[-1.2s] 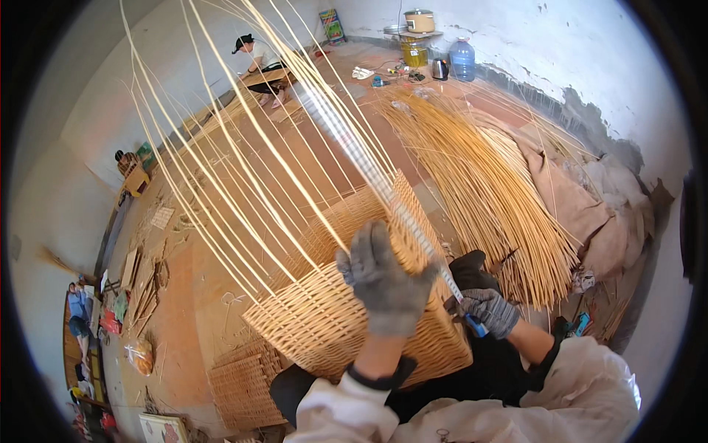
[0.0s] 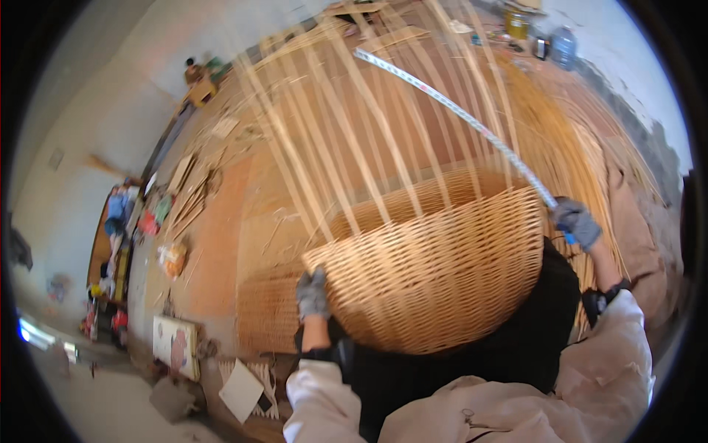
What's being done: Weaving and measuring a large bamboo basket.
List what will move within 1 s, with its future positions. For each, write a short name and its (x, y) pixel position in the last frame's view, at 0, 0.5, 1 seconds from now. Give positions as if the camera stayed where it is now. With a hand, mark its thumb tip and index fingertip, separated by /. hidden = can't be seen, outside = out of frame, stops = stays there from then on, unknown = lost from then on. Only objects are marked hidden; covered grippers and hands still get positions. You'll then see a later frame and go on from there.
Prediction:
blue tape measure: (566, 227) (533, 217) (562, 195)
left hand: (321, 269)/(319, 265) (312, 260)/(306, 255) (285, 254)/(284, 256)
right hand: (554, 220)/(555, 223) (516, 216)/(516, 219) (551, 195)/(551, 191)

